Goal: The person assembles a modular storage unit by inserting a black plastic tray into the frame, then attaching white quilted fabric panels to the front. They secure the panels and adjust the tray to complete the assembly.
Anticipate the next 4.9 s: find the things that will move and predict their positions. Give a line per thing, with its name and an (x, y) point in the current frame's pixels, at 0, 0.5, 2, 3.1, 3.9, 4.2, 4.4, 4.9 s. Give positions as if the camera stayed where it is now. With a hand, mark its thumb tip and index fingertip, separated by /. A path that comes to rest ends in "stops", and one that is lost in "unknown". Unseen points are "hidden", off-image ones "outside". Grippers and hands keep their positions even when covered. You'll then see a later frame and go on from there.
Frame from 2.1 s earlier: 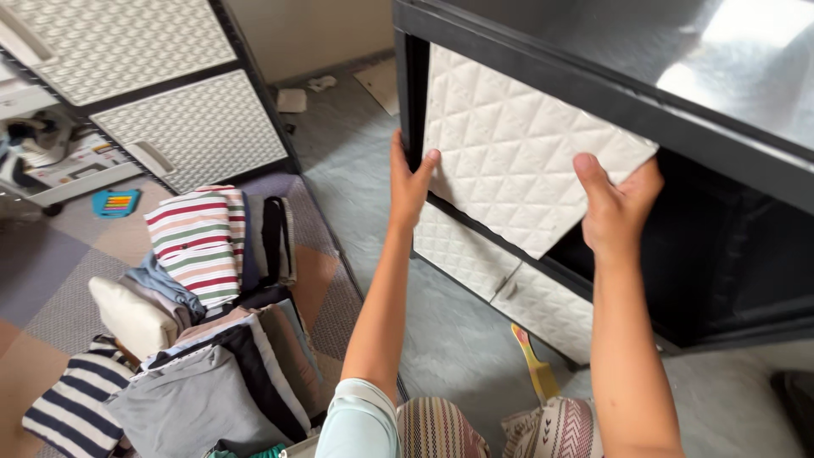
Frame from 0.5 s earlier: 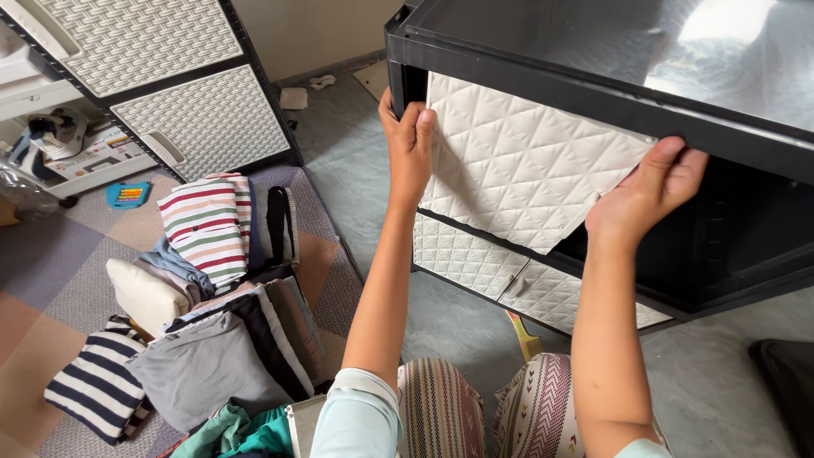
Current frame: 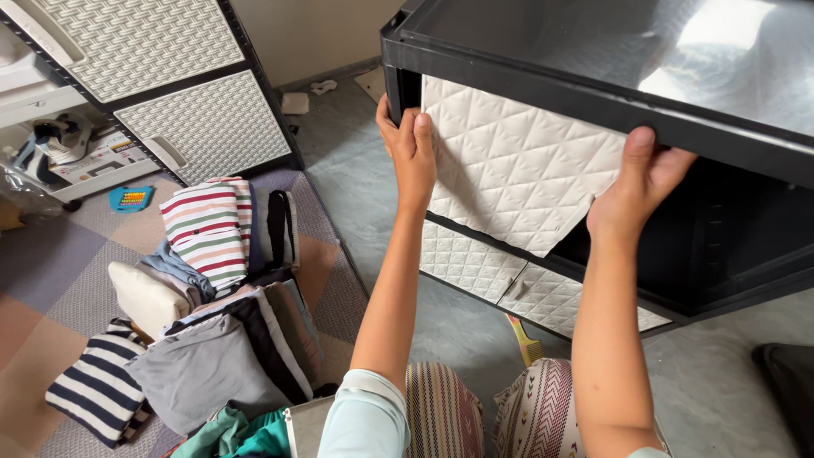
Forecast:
white quilted door panel: (515, 165) (510, 166) (499, 160) (497, 162) stops
left hand: (422, 115)/(429, 118) (417, 119)/(427, 122) (421, 153)/(385, 123) (408, 199)/(386, 171) (409, 213)/(391, 180) (406, 213)/(392, 190) (398, 212)/(387, 195) (405, 216)/(391, 193)
right hand: (644, 136)/(681, 104) (668, 125)/(692, 98) (572, 137)/(596, 113) (526, 228)/(541, 178) (515, 219)/(537, 199) (511, 219)/(535, 198) (496, 226)/(523, 202) (496, 237)/(508, 207)

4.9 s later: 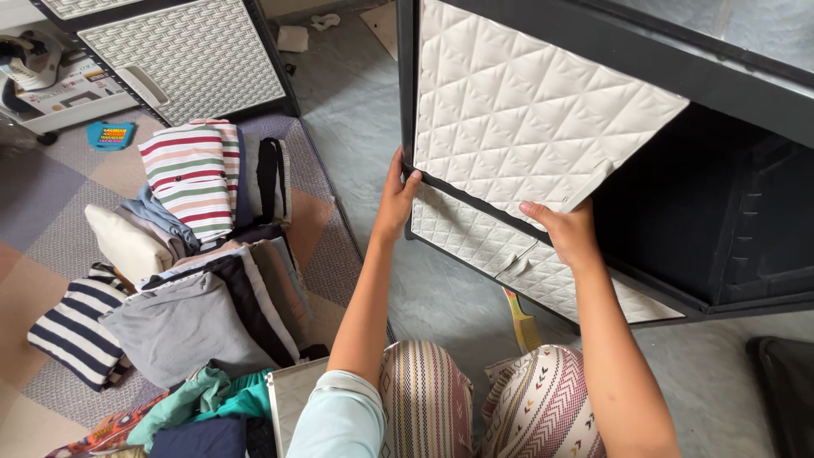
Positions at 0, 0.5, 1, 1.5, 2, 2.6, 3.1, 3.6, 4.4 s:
white quilted door panel: (528, 117) (542, 131) (547, 116) (549, 114) (548, 121) stops
left hand: (420, 172)/(406, 144) (434, 94)/(409, 51) (440, 81)/(405, 37) (467, 2)/outside (464, 37)/outside (471, 30)/outside (462, 28)/outside (456, 34)/outside (463, 34)/outside
right hand: (523, 207)/(540, 173) (582, 205)/(606, 128) (609, 152)/(620, 112) (605, 150)/(623, 108) (626, 113)/(694, 45) (635, 112)/(697, 47) (627, 108)/(683, 45) (628, 105)/(681, 42) (635, 105)/(694, 44)

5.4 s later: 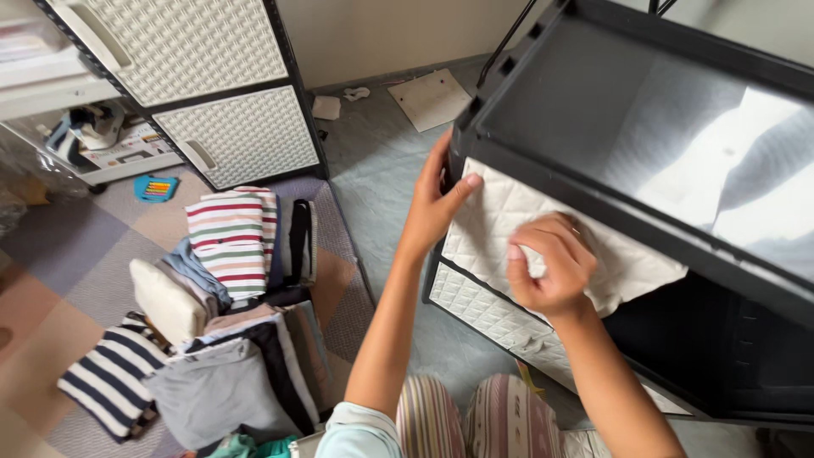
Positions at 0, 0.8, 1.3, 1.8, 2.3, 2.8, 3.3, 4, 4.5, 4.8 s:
left hand: (478, 177)/(455, 129) (501, 184)/(488, 113) (504, 184)/(482, 103) (498, 183)/(454, 115) (493, 179)/(453, 114) (489, 171)/(448, 119) (484, 184)/(456, 114) (448, 161)/(461, 101) (450, 139)/(462, 125) (450, 154)/(461, 143)
right hand: (516, 239)/(518, 238) outside/(584, 22) (512, 4)/(512, 52) (508, 130)/(529, 160) (605, 252)/(666, 264) (633, 240)/(653, 220) (635, 236)/(655, 214) (603, 259)/(666, 270) (495, 177)/(492, 138) (503, 191)/(498, 162)

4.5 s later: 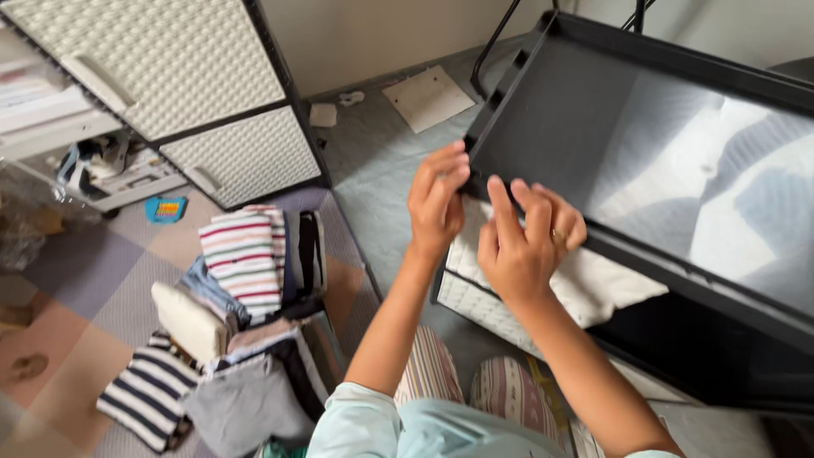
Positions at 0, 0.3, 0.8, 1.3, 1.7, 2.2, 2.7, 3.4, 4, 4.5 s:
left hand: (454, 179)/(465, 170) (456, 191)/(466, 186) (473, 204)/(483, 178) (565, 253)/(593, 225) (598, 337)/(631, 310) outside outside outside outside outside
right hand: (500, 215)/(495, 182) (509, 225)/(502, 200) (518, 236)/(513, 203) (639, 299)/(648, 265) (667, 366)/(675, 343) outside outside outside outside outside

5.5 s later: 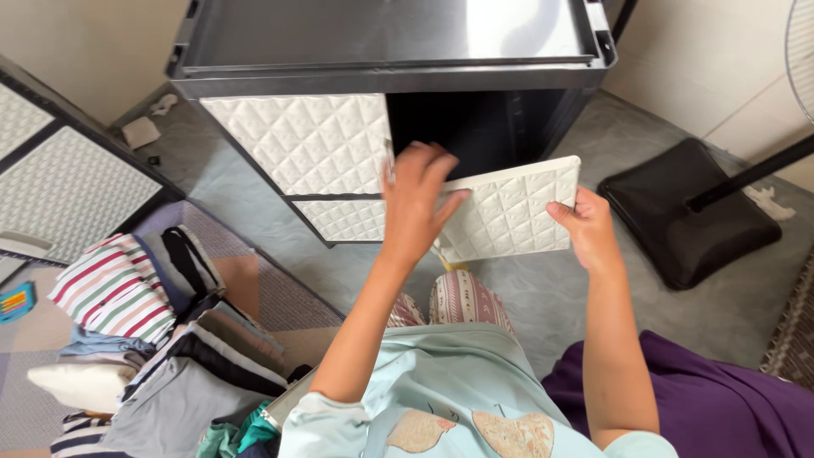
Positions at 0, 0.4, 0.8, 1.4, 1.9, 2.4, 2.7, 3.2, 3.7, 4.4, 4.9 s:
white quilted door panel: (506, 210) (488, 169) (481, 161) (471, 160) (469, 156) (467, 151) (466, 154) (464, 153) (464, 156) (461, 160) (462, 168)
left hand: (463, 195)/(450, 162) (427, 179)/(399, 154) (416, 163)/(392, 137) (409, 164)/(384, 140) (409, 159)/(383, 132) (403, 154)/(374, 121) (398, 157)/(373, 119) (404, 161)/(374, 131) (404, 164)/(374, 132) (400, 168)/(368, 132) (403, 148)/(389, 126)
right hand: (550, 204)/(546, 188) (544, 163)/(554, 141) (533, 159)/(557, 153) (537, 153)/(557, 136) (541, 149)/(557, 135) (550, 153)/(562, 139) (572, 118)/(599, 87) (567, 109)/(598, 64) (564, 109)/(594, 73) (566, 119)/(589, 83) (560, 135)/(598, 90)

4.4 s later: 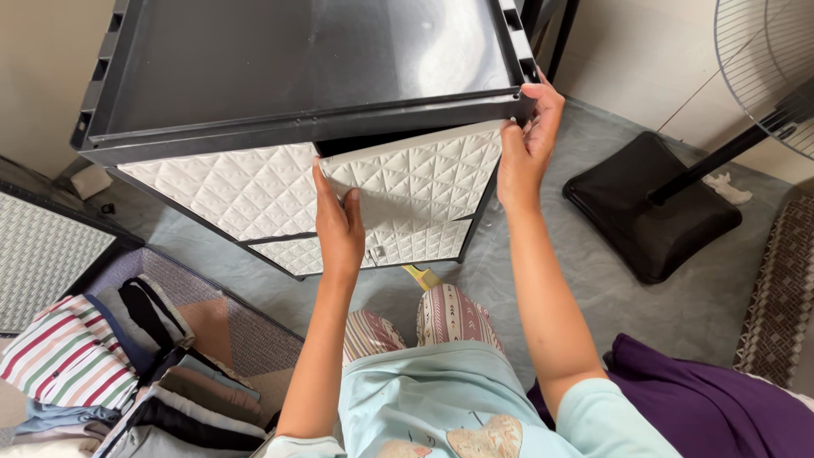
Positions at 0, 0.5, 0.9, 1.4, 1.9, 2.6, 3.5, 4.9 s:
white quilted door panel: (413, 176) (415, 184) (418, 180) (405, 190) (399, 202) (384, 208) (406, 178) (418, 180)
left hand: (353, 192)/(314, 160) (351, 172)/(333, 152) (346, 185)/(349, 170) (346, 180)/(353, 163) (332, 190)/(338, 178) (319, 209)/(323, 197) (329, 190)/(331, 174) (349, 176)/(359, 159)
right hand: (508, 124)/(524, 88) (504, 142)/(533, 94) (499, 135)/(503, 124) (462, 168)/(479, 148) (423, 168)/(435, 151) (391, 169)/(398, 147) (481, 165)/(482, 153) (489, 167)/(493, 162)

